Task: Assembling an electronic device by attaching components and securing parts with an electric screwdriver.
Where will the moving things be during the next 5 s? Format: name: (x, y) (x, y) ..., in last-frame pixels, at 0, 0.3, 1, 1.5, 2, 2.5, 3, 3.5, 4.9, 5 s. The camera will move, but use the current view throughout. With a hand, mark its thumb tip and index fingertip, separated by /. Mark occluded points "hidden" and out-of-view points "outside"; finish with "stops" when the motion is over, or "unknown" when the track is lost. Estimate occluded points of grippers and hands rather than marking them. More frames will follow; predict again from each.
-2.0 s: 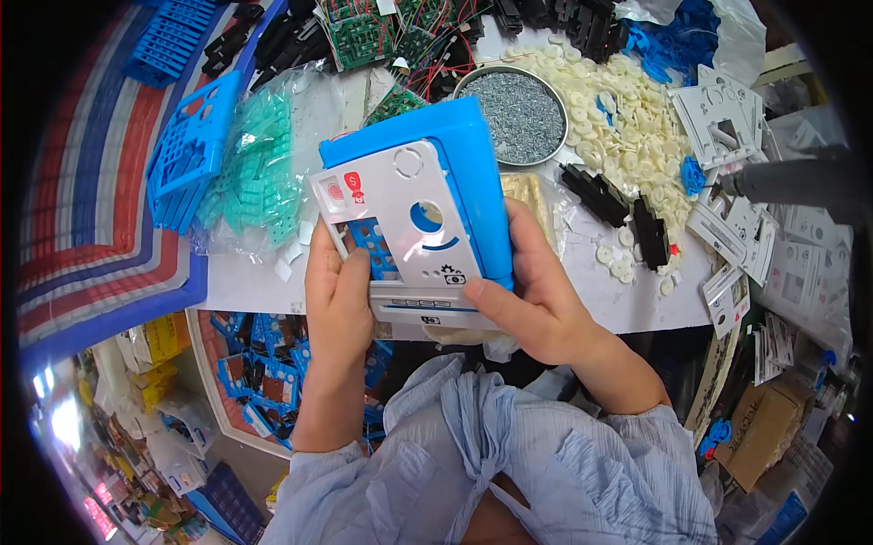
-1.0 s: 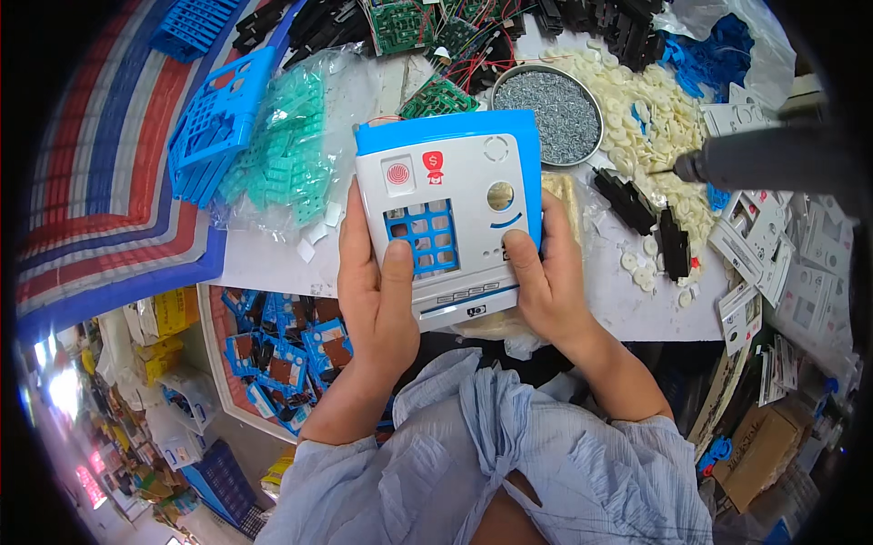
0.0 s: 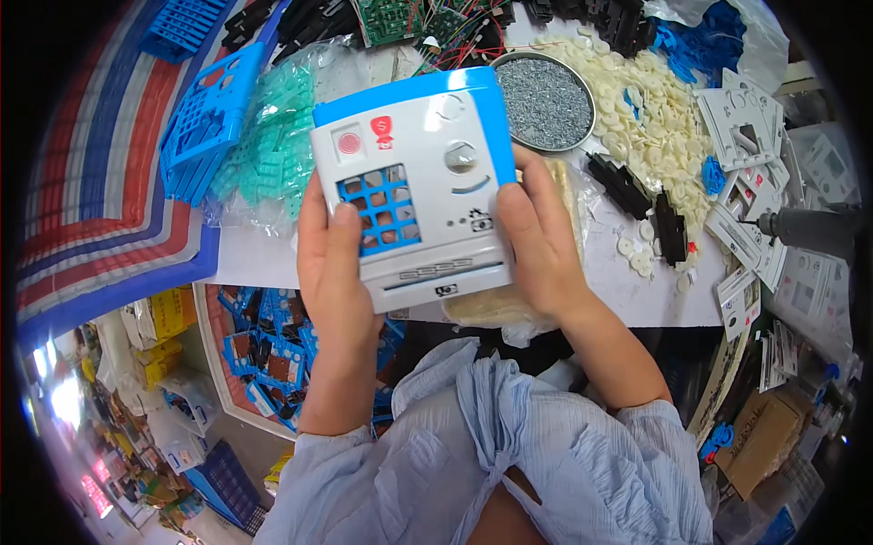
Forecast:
white printed faceplate: (416, 202) (393, 199) (386, 214) (369, 217) (355, 221) (357, 232) (343, 250) (358, 228) (415, 246) (417, 240)
blue plastic housing panel: (420, 181) (410, 181) (416, 196) (406, 193) (378, 192) (394, 198) (380, 208) (383, 200) (435, 229) (439, 224)
left hand: (344, 205)/(337, 160) (317, 205)/(334, 171) (324, 197)/(331, 159) (315, 204)/(317, 166) (266, 239)/(243, 190) (299, 229)/(282, 190) (291, 233)/(277, 193) (284, 243)/(255, 197) (345, 281)/(311, 230) (348, 278)/(315, 227)
right hand: (492, 192)/(482, 144) (468, 283)/(457, 176) (466, 345)/(451, 190) (447, 351)/(440, 195) (454, 316)/(438, 210) (446, 357)/(438, 230) (446, 354)/(431, 247) (466, 319)/(438, 223) (502, 341)/(490, 241) (505, 330)/(497, 235)

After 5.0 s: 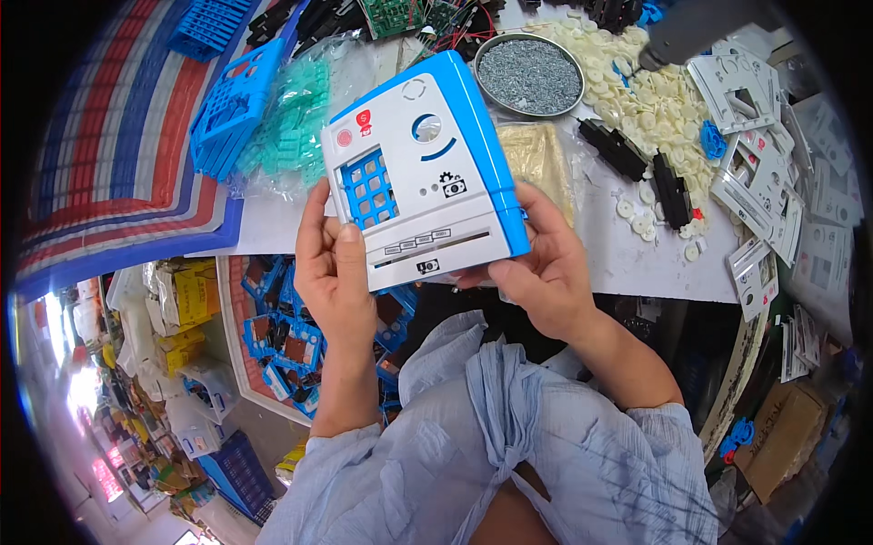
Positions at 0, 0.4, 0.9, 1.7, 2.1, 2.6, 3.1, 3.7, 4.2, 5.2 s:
white printed faceplate: (408, 185) (404, 188) (391, 191) (363, 204) (341, 230) (346, 235) (349, 235) (352, 234) (366, 222) (465, 239)
blue plastic housing panel: (427, 170) (423, 166) (424, 172) (402, 173) (382, 194) (384, 201) (385, 197) (385, 196) (390, 193) (477, 209)
left hand: (347, 222)/(322, 181) (350, 231)/(318, 188) (345, 229)/(317, 188) (325, 257)/(283, 213) (321, 272)/(282, 229) (329, 270)/(292, 229) (413, 290)/(291, 219) (418, 287)/(288, 221) (292, 249)/(297, 206) (378, 229)/(389, 239)
right hand: (490, 268)/(481, 180) (481, 259)/(479, 181) (472, 279)/(472, 191) (456, 298)/(471, 189) (438, 319)/(451, 212) (456, 316)/(454, 228) (454, 316)/(452, 224) (456, 321)/(456, 219) (465, 277)/(455, 238) (538, 192)/(526, 172)

